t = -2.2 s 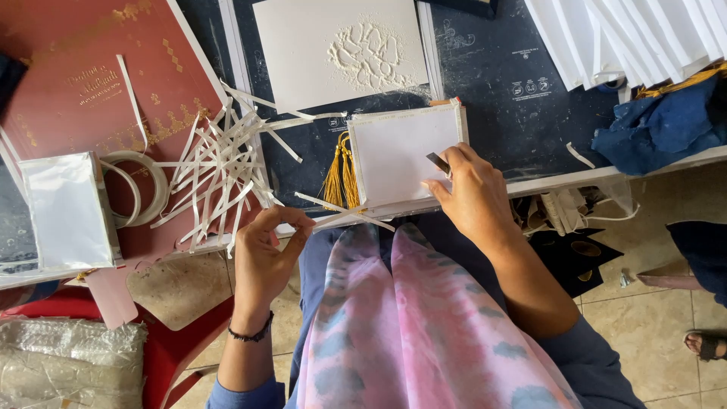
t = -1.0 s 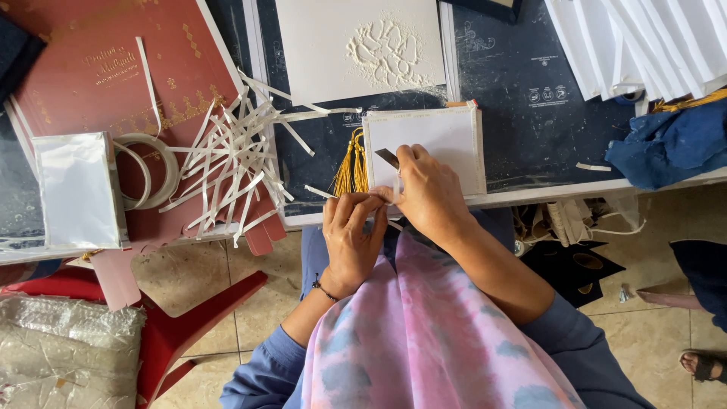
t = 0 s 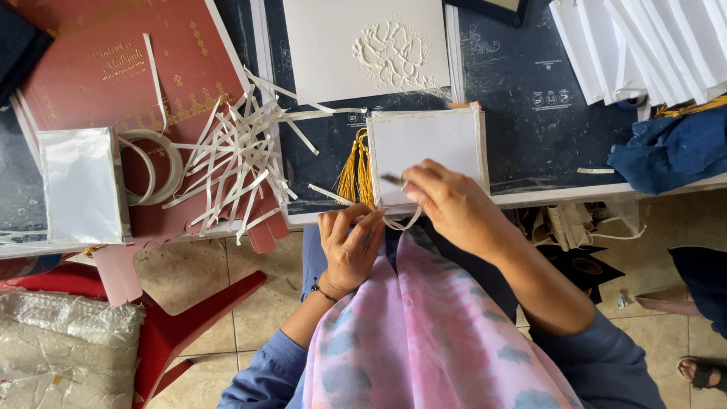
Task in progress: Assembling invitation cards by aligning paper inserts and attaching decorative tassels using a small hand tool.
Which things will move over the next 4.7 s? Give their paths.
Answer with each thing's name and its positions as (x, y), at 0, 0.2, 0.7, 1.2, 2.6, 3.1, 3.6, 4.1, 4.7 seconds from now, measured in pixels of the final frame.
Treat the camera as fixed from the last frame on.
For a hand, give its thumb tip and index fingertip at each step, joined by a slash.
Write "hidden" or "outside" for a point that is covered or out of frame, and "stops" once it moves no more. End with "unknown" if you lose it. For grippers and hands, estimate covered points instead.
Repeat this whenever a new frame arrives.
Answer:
pink craft knife: (400, 183) (397, 200) (393, 204) (390, 208) (564, 150) stops
white tape backing strip: (403, 224) (385, 221) (367, 228) (346, 211) hidden hidden hidden hidden hidden
left hand: (381, 218)/(380, 214) (380, 218)/(380, 221) (378, 215)/(375, 221) (371, 207)/(372, 210) (381, 186)/(373, 157) (375, 187)/(376, 163) (316, 161)/(314, 140) (317, 75)/(307, 57) (337, 108)/(329, 48)
right hand: (409, 188)/(404, 190) (406, 204)/(408, 202) (416, 201)/(410, 204) (413, 208)/(409, 208) (507, 160)/(508, 148) (463, 180)/(475, 160) (461, 85)/(464, 57) (439, 38)/(445, 32) (446, 45)/(450, 28)

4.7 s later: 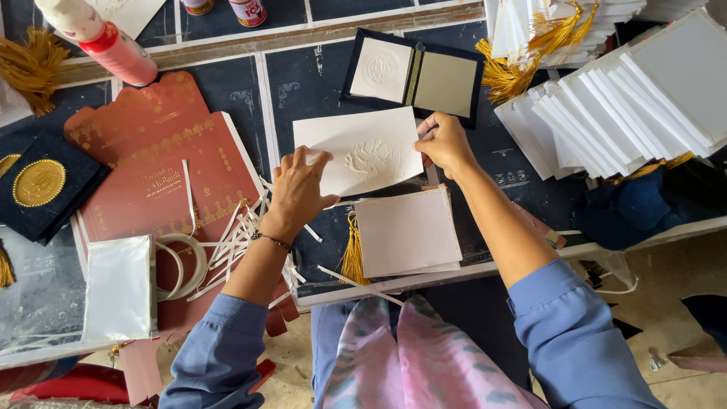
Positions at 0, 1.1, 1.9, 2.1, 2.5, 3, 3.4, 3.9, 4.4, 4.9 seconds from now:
left hand: (336, 202)/(326, 158) (331, 186)/(334, 182) (332, 187)/(334, 182) (332, 186)/(334, 181) (350, 197)/(340, 179) (318, 255)/(311, 237) (282, 278)/(286, 263) (364, 277)/(364, 259) stops
right hand: (419, 147)/(420, 134) (450, 134)/(436, 144) (439, 132)/(431, 138) (437, 133)/(434, 133) (427, 167)/(428, 145) (375, 182)/(377, 159) (418, 189)/(406, 192) (388, 289)/(370, 270) (402, 291)/(377, 271) (454, 284)/(439, 256)

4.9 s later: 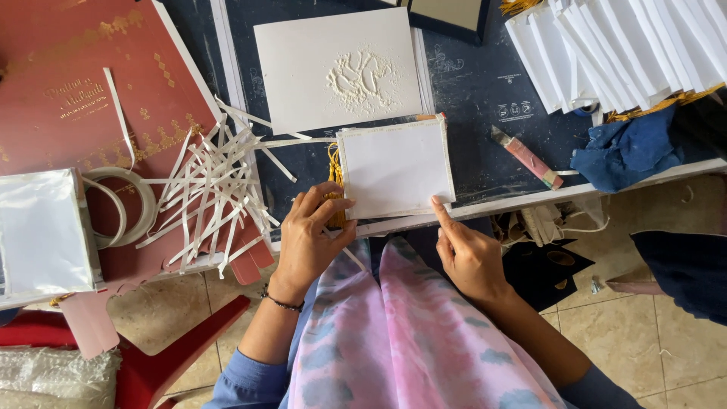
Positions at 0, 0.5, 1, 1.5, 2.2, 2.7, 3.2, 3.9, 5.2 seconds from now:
right hand: (445, 229)/(433, 199) (390, 139)/(390, 98) (367, 110)/(369, 87) (431, 221)/(411, 199) (438, 224)/(438, 195) (442, 226)/(445, 195) (398, 159)/(407, 112) (455, 172)/(432, 156) (426, 225)/(408, 202)

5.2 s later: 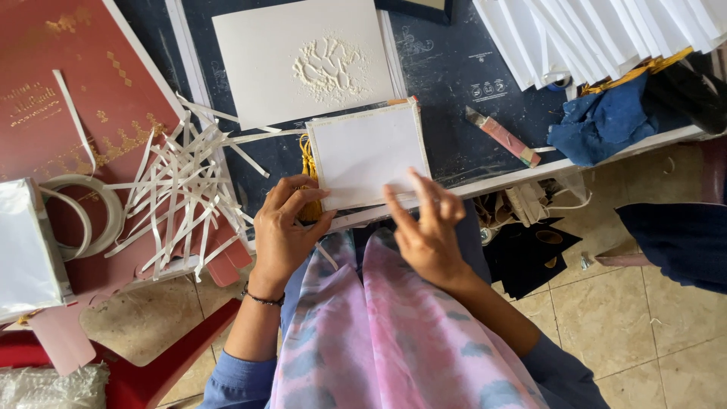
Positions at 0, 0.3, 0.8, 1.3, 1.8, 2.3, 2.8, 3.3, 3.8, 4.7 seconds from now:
white card with gold tassel: (369, 157) (371, 157) (383, 152) (479, 99) (380, 160) stops
pink craft knife: (503, 136) (503, 136) (503, 136) (503, 136) (503, 136) (497, 130) (468, 168) (357, 218) stops
left hand: (330, 209)/(325, 194) (331, 208)/(321, 189) (339, 218)/(333, 186) (324, 210)/(326, 185) (324, 213)/(316, 172) (338, 217)/(333, 201) (336, 219)/(341, 220) stops
right hand: (406, 212)/(385, 190) (452, 202)/(451, 171) (436, 161)/(435, 161) (529, 125)/(539, 123) (350, 208)/(349, 205) (493, 129)/(501, 110) (466, 175)/(466, 157) (370, 230)/(348, 204) (370, 233)/(348, 208) (369, 236)/(348, 206)

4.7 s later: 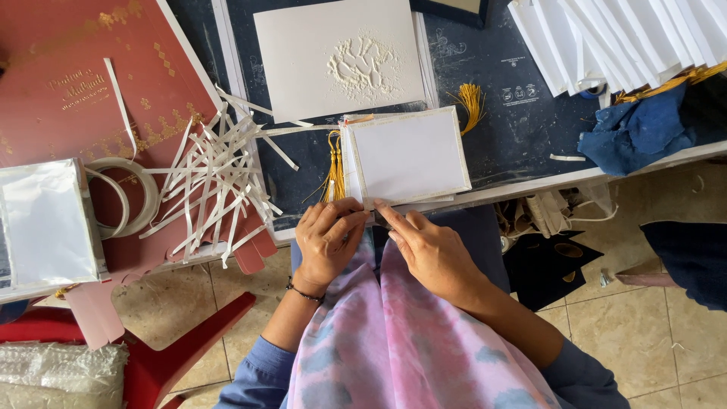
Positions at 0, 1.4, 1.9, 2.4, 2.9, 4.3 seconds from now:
pink craft knife: (383, 218) (381, 217) (382, 218) (389, 216) (382, 215) (447, 204)
left hand: (365, 213)/(365, 218) (366, 212)/(366, 217) (367, 212)/(366, 218) (366, 213)/(366, 218) (365, 213)/(366, 218) (374, 209)/(374, 206)
right hand: (394, 234)/(375, 204) (394, 233)/(374, 205) (394, 231)/(375, 207) (396, 224)/(379, 206) (388, 227)/(371, 199) (446, 221)/(449, 185)

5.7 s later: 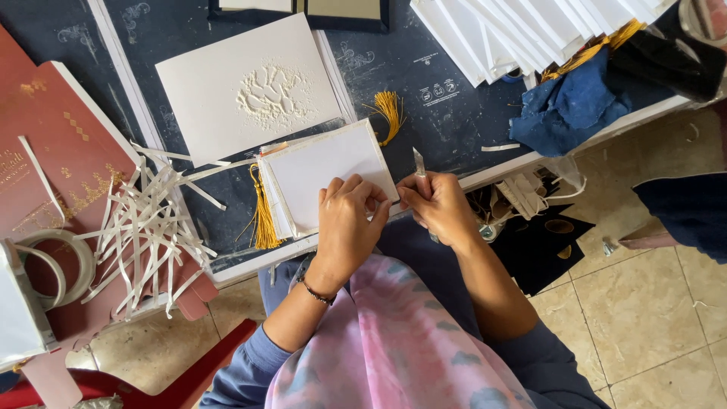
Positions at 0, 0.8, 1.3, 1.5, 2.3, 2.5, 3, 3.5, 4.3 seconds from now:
white card with gold tassel: (327, 176) (327, 172) (303, 182) (303, 181) (303, 182) (304, 182) (305, 181) (301, 182) (300, 188)
pink craft knife: (424, 184) (417, 180) (400, 184) (405, 183) (387, 204) (387, 206) (384, 207) (366, 205) (329, 219)
white tape backing strip: (392, 203) (393, 202) (360, 218) (359, 219) (348, 230) (348, 231) (338, 231) hidden hidden
white tape backing strip: hidden hidden hidden hidden hidden hidden hidden (316, 228) (251, 270)
left hand: (390, 204)/(379, 207) (391, 207)/(384, 214) (367, 221)/(358, 219) (367, 218)/(358, 218) (362, 211)/(359, 217) (362, 211)/(358, 217) (359, 211)/(357, 216) (312, 227)/(311, 232) (235, 300)/(240, 299)
right hand: (398, 192)/(396, 196) (391, 191)/(393, 197) (375, 198)/(382, 202) (388, 193)/(390, 190) (399, 210)/(388, 202) (398, 211)/(387, 202) (409, 210)/(389, 202) (368, 220)/(382, 223) (327, 225)/(340, 223)

